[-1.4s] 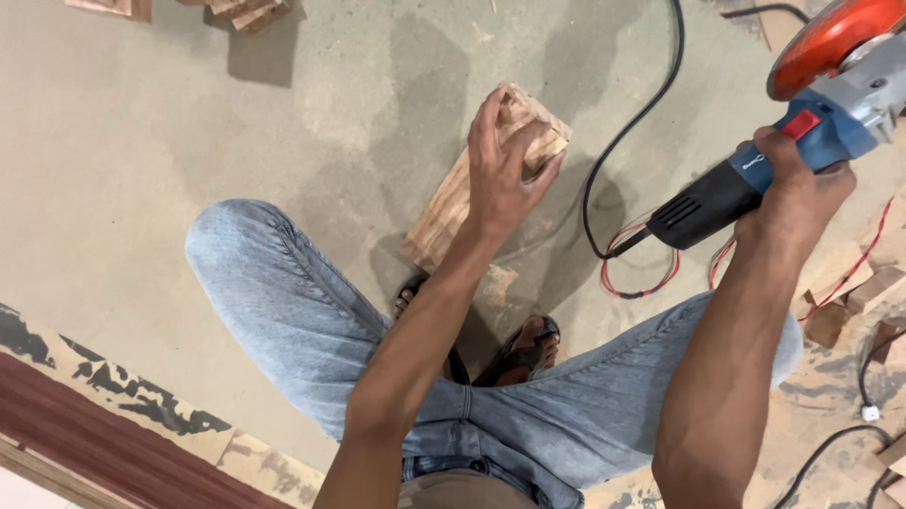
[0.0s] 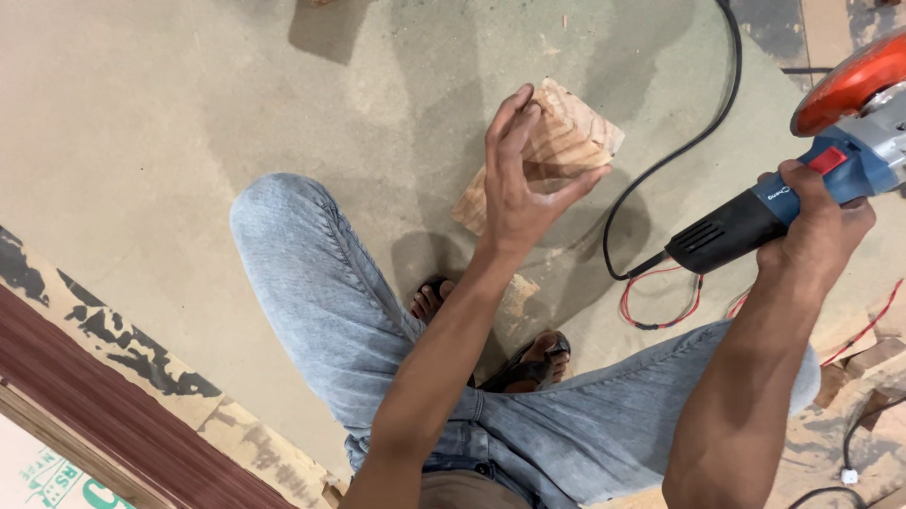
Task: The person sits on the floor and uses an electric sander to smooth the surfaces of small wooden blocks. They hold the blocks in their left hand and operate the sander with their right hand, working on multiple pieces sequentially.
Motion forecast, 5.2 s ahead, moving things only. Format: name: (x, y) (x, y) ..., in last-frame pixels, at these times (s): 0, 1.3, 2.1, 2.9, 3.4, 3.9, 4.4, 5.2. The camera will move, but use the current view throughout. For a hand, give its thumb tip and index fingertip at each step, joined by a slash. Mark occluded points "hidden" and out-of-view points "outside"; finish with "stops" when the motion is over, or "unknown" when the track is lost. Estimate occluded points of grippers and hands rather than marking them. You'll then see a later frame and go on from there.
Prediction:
blue angle grinder with orange sanding disc: (821, 177) (806, 140) (686, 116) (716, 98) (677, 157) (673, 124) (600, 209) (489, 250)
short light wooden plank: (541, 158) (490, 183) (440, 236) (449, 196) (457, 202) (455, 198) (451, 189) (430, 206)
left hand: (606, 173)/(536, 110) (498, 218)/(429, 151) (448, 259)/(423, 197) (454, 223)/(439, 187) (460, 224)/(445, 188) (453, 225)/(438, 184) (453, 214)/(438, 176) (451, 215)/(441, 188)
right hand: (794, 168)/(818, 156) (791, 136)/(802, 112) (754, 108)/(665, 96) (710, 106)/(693, 63) (743, 163)/(648, 127) (626, 185)/(647, 82) (601, 274)/(655, 197) (518, 311)/(537, 225)

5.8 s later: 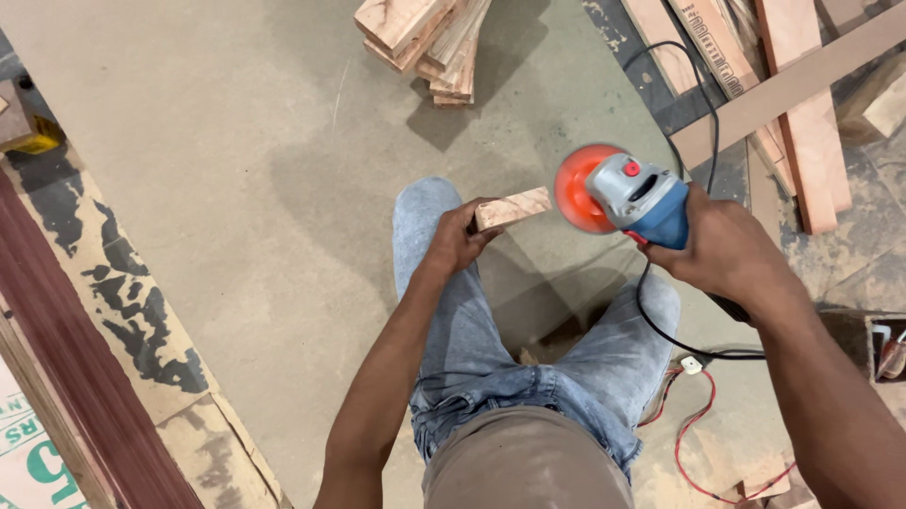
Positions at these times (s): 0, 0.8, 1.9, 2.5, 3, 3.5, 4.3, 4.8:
blue angle grinder with orange sanding disc: (651, 209) (595, 221) (613, 213) (725, 188) (740, 202) (779, 185) (597, 248) (552, 258)
short light wooden plank: (511, 211) (492, 214) (501, 212) (539, 188) (548, 192) (534, 212) (507, 203) (497, 187)
left hand: (501, 231)/(500, 204) (498, 232)/(495, 201) (502, 229)/(500, 203) (520, 216)/(513, 186) (552, 216)/(533, 180) (519, 233)/(514, 206) (503, 225)/(500, 192) (496, 228)/(497, 196)
right hand: (647, 252)/(688, 206) (607, 266)/(633, 209) (619, 258)/(648, 210) (701, 219)/(730, 192) (720, 213)/(740, 198) (759, 175)/(768, 160) (570, 273)/(609, 248) (540, 287)/(575, 246)

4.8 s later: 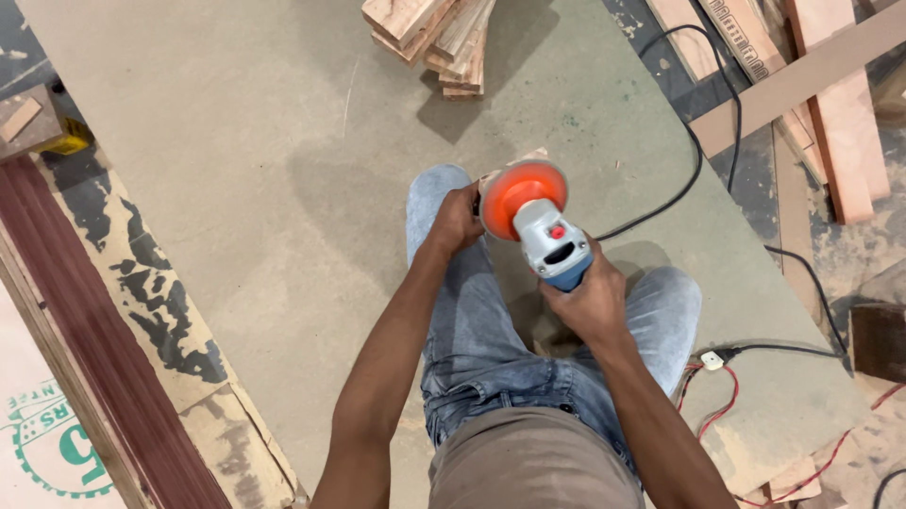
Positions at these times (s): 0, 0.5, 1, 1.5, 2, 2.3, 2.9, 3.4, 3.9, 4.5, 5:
blue angle grinder with orange sanding disc: (552, 245) (560, 244) (624, 220) (613, 222) (606, 225) (619, 218) (562, 234) (632, 211) (597, 218) (568, 232) (576, 228)
short light wooden plank: (498, 174) (488, 193) (514, 191) (509, 191) (508, 195) (512, 192) (485, 198) (512, 189) (505, 190) (487, 196) (493, 199)
right hand: (540, 274)/(576, 232) (547, 273)/(585, 225) (595, 249)/(630, 226) (590, 250)/(628, 217) (590, 257)/(628, 212) (599, 254)/(638, 211) (561, 273)/(604, 204) (609, 238)/(650, 201) (582, 254)/(630, 193) (563, 266)/(605, 200) (565, 262)/(612, 198)

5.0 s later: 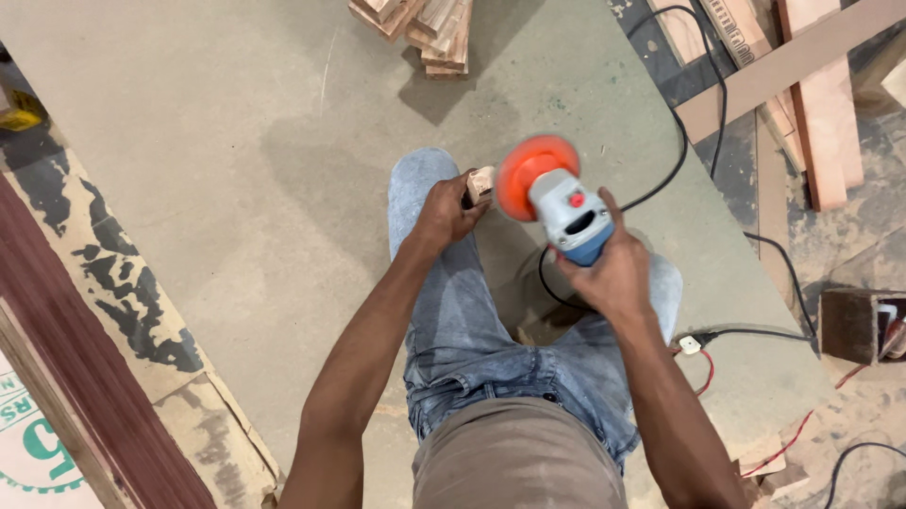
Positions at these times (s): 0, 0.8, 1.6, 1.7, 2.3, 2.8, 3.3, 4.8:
blue angle grinder with orange sanding disc: (569, 216) (555, 226) (590, 211) (613, 204) (614, 207) (573, 220) (580, 215) (589, 217)
short light wooden plank: (484, 184) (476, 187) (494, 181) (499, 176) (501, 177) (484, 184) (488, 183) (494, 182)
right hand: (557, 251)/(606, 186) (550, 265)/(597, 196) (578, 249)/(625, 186) (592, 242)/(639, 189) (593, 242)/(635, 197) (564, 256)/(609, 189) (569, 252)/(617, 188) (578, 253)/(621, 193)

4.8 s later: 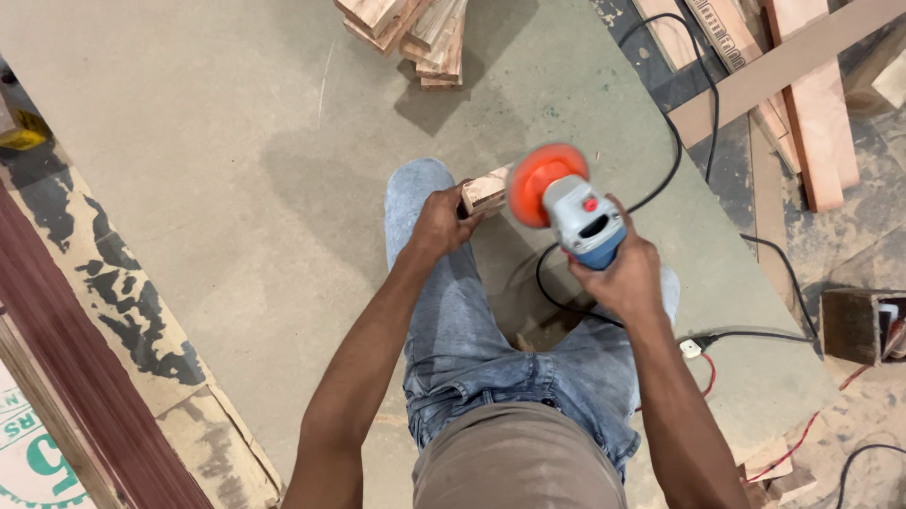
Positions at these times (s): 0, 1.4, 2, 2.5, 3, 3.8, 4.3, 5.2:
blue angle grinder with orange sanding disc: (582, 222) (640, 216) (567, 247) (562, 251) (530, 259) (623, 222) (530, 251) (571, 237)
short light wooden plank: (488, 191) (484, 179) (487, 186) (484, 201) (527, 180) (498, 195) (519, 174) (484, 198)
left hand: (483, 216)/(478, 184) (481, 204)/(473, 166) (483, 212)/(480, 179) (482, 223)/(488, 186) (473, 202)/(496, 189) (482, 221)/(486, 188) (488, 229)/(489, 199) (481, 220)/(484, 189)
right hand: (573, 258)/(612, 198) (604, 241)/(635, 221) (548, 275)/(581, 246) (543, 281)/(575, 251) (524, 289)/(555, 249) (593, 252)/(623, 235) (529, 283)/(558, 245) (560, 268)/(587, 232)

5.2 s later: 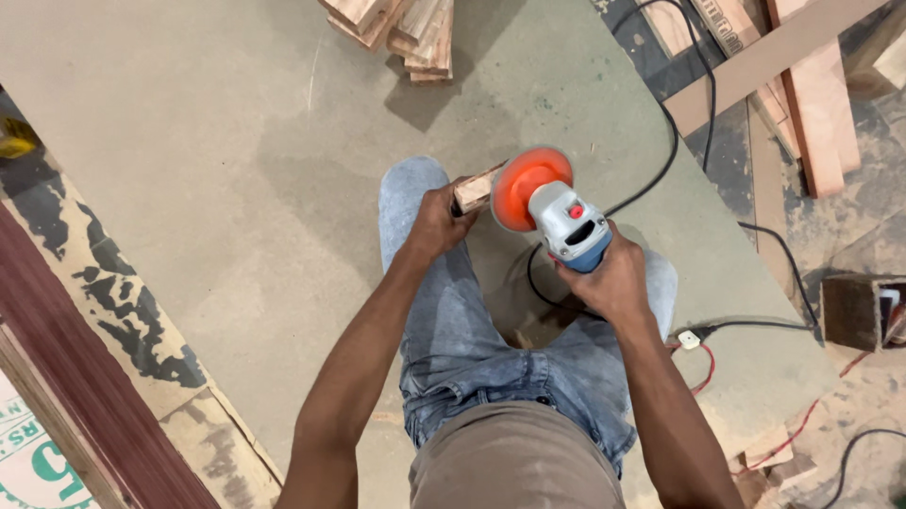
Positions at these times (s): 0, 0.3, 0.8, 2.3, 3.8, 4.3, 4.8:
blue angle grinder with orange sanding disc: (568, 226) (594, 212) (582, 217) (609, 202) (564, 216) (600, 199) (573, 215)
right hand: (557, 258)/(585, 221) (577, 245)/(605, 215) (570, 252)/(596, 216) (587, 237)/(621, 208) (556, 252)/(585, 215) (582, 235)/(613, 205) (568, 252)/(596, 214)

